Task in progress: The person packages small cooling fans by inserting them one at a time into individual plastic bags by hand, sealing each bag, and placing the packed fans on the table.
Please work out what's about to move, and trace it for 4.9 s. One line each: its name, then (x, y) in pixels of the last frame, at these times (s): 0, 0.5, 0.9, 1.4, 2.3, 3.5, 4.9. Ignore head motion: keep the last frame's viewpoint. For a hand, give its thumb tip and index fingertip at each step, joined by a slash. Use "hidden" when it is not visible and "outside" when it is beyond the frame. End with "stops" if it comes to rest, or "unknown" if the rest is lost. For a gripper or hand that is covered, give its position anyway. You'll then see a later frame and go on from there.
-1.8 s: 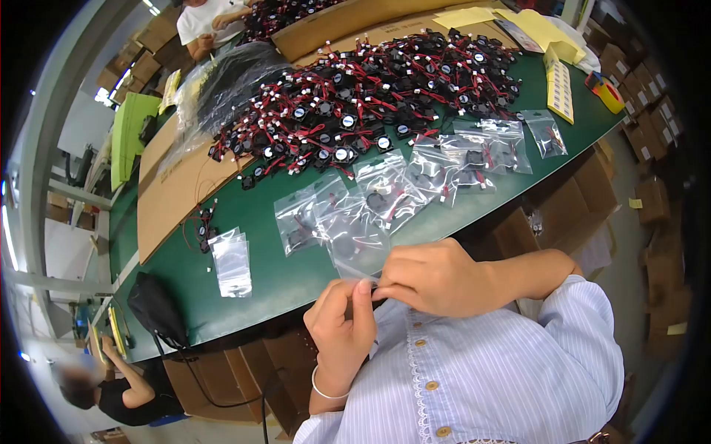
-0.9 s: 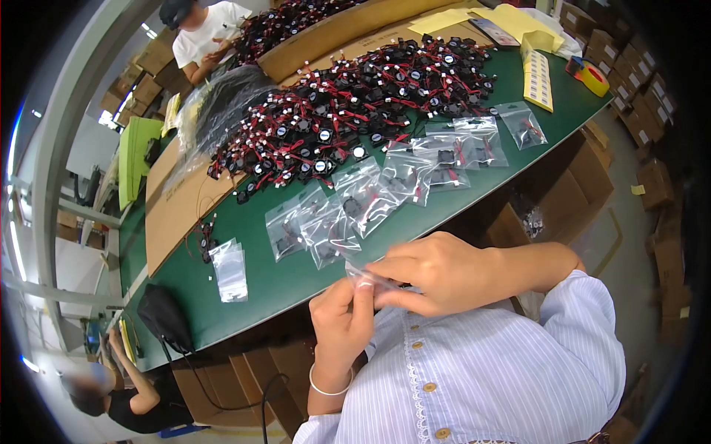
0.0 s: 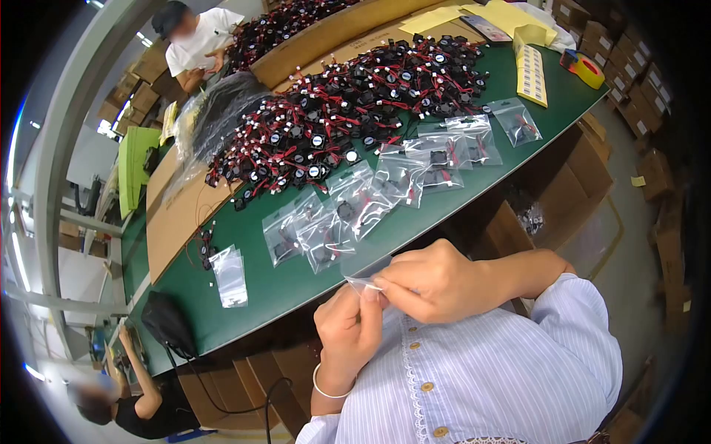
small clear zip bag: (367, 273) (361, 252) (371, 263) (368, 288) (260, 284) (248, 284) (266, 276)
small black fan with red wire: hidden hidden hidden hidden hidden (316, 265) (334, 288)
left hand: (373, 287)/(378, 298) (357, 266)/(356, 292) (404, 292)/(356, 244) (391, 306)/(339, 249) (286, 295)/(248, 267) (308, 267)/(312, 253) (287, 296)/(241, 256)
right hand: (388, 295)/(394, 287) (382, 290)/(367, 279) (381, 279)/(377, 260) (363, 285)/(365, 277) (281, 181)/(277, 177) (317, 231)/(307, 224) (346, 298)/(332, 274)

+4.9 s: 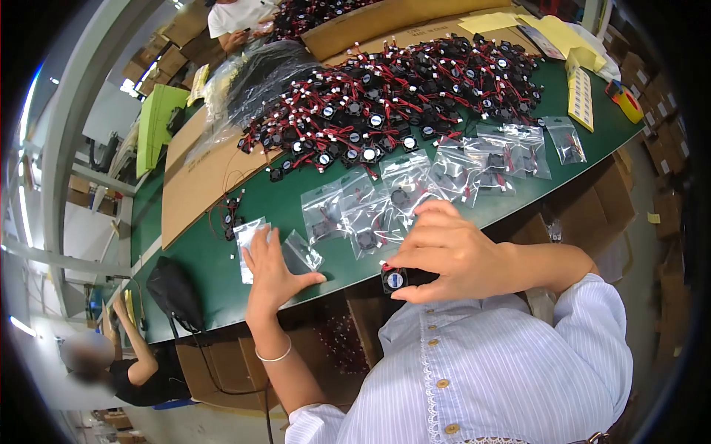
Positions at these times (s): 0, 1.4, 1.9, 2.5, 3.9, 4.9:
small clear zip bag: (298, 255) (353, 270) (384, 304) (424, 333) (450, 306) (432, 282)
small black fan with red wire: (394, 280) (368, 273) (396, 310) (436, 331) (448, 310) (432, 298)
left hand: (318, 280)/(274, 230) (369, 295)/(346, 243) (401, 337)/(382, 264) (426, 339)/(431, 312) (442, 312)/(442, 277) (441, 279)/(433, 244)
right hand: (403, 291)/(396, 265) (377, 285)/(368, 264) (408, 325)/(394, 304) (447, 342)/(433, 324) (471, 313)/(458, 298) (454, 303)/(449, 302)

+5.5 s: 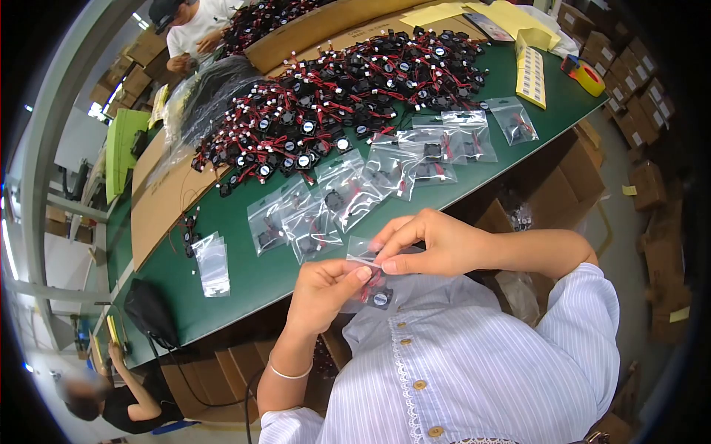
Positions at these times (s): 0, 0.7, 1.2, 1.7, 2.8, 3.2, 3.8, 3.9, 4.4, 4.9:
small clear zip bag: (369, 275) (368, 269) (377, 270) (353, 279) (306, 329) (239, 276) (238, 227) stops
small black fan with red wire: (379, 297) (375, 297) (378, 298) hidden (312, 334) (237, 285) (234, 242) stops
left hand: (366, 270)/(375, 271) (366, 258)/(372, 262) (367, 259)/(374, 261) (350, 273)/(350, 274) (287, 298)/(298, 302) (206, 283)/(203, 276) (207, 281)/(205, 288) (200, 273)/(196, 275) (201, 280)/(198, 289) (200, 283)/(197, 286)
right hand: (388, 273)/(381, 267) (393, 269)/(394, 266) (383, 258)/(388, 253) (365, 279)/(374, 274) (315, 314)/(277, 313) (234, 262)/(232, 255) (235, 208)/(235, 198) (238, 213)/(238, 207) (250, 220)/(252, 213) (298, 266)/(304, 254)

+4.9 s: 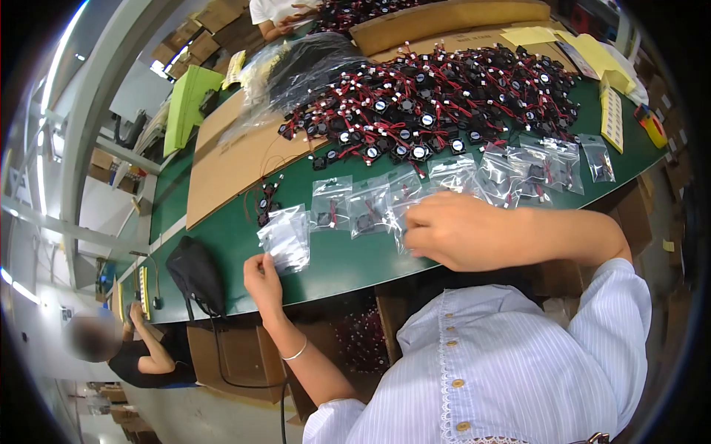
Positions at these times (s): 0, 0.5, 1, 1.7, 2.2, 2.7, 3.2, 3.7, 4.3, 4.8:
small clear zip bag: (280, 239) (257, 249) (369, 249) (428, 285) (433, 275) (429, 245) (478, 287) (485, 280) (507, 283) (504, 282)
left hand: (270, 255)/(266, 257) (255, 265)/(259, 256) (345, 279)/(364, 256) (421, 286)/(423, 278) (421, 281)/(422, 285) (418, 260)/(411, 271) (452, 290)/(446, 255) (459, 280)/(459, 262) (505, 296)/(509, 238) (497, 293)/(507, 233)
right hand: (420, 257)/(427, 246) (426, 304)/(427, 294) (371, 294)/(372, 269) (429, 301)/(444, 291) (441, 293)/(453, 289) (446, 268)/(456, 262) (497, 287)/(490, 283) (502, 272)/(489, 268) (508, 272)/(502, 269) (507, 272)/(501, 267)

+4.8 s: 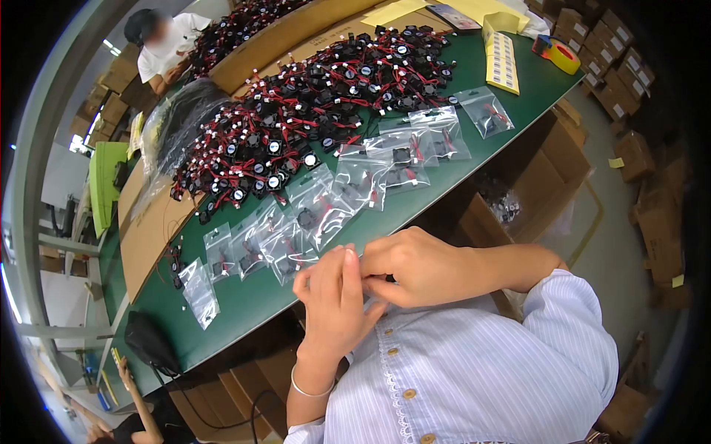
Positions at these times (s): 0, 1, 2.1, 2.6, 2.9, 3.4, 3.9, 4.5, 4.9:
small clear zip bag: (367, 293) (366, 278) (336, 283) (355, 296) (267, 294) (249, 281) (242, 307) stops
small black fan with red wire: hidden hidden hidden hidden hidden hidden (331, 118) (307, 275) (320, 303)
left hand: (383, 298)/(340, 248) (372, 297)/(350, 244) (324, 304)/(314, 271) (383, 316)/(341, 256) (310, 310)/(248, 271) (284, 302)/(229, 267) (272, 273)/(226, 255) (301, 290)/(294, 266) (303, 295)/(332, 281)
right hand: (370, 281)/(361, 278) (365, 279)/(377, 277) (364, 294)/(346, 275) (363, 302)/(352, 278) (347, 142)/(346, 139) (357, 131)/(356, 128) (326, 119)/(331, 108) (315, 270)/(309, 254) (317, 303)/(303, 294)

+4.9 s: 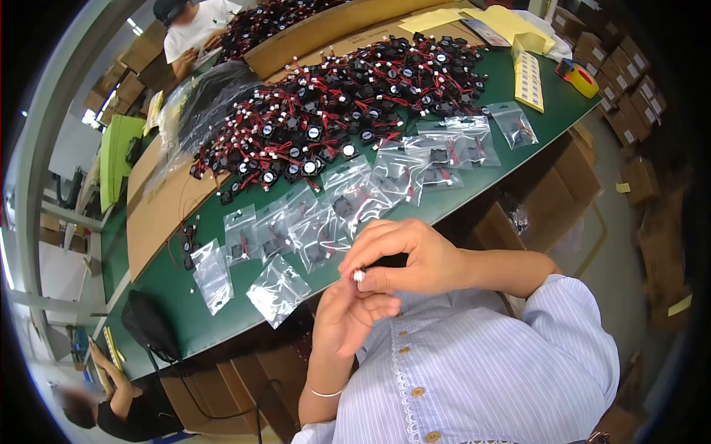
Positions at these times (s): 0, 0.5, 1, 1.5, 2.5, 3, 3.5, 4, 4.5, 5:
small clear zip bag: (278, 291) (278, 291) (278, 291) (278, 291) (285, 281) (286, 281) (291, 283) stops
small black fan with red wire: (362, 289) (360, 282) (360, 280) (360, 278) (338, 276) (333, 281) (338, 319) stops
left hand: (342, 280)/(372, 268) (357, 296)/(341, 268) (359, 296)/(345, 275) (355, 293)/(347, 277) (313, 305)/(266, 260) (313, 310)/(270, 259) (317, 313)/(274, 263) (314, 316)/(274, 266) (307, 307)/(265, 263) (310, 308)/(274, 263)
right hand: (363, 287)/(351, 276) (380, 265)/(366, 251) (380, 284)/(367, 263) (378, 291)/(364, 265) (356, 285)/(338, 263) (351, 292)/(332, 272) (353, 328)/(334, 312) stops

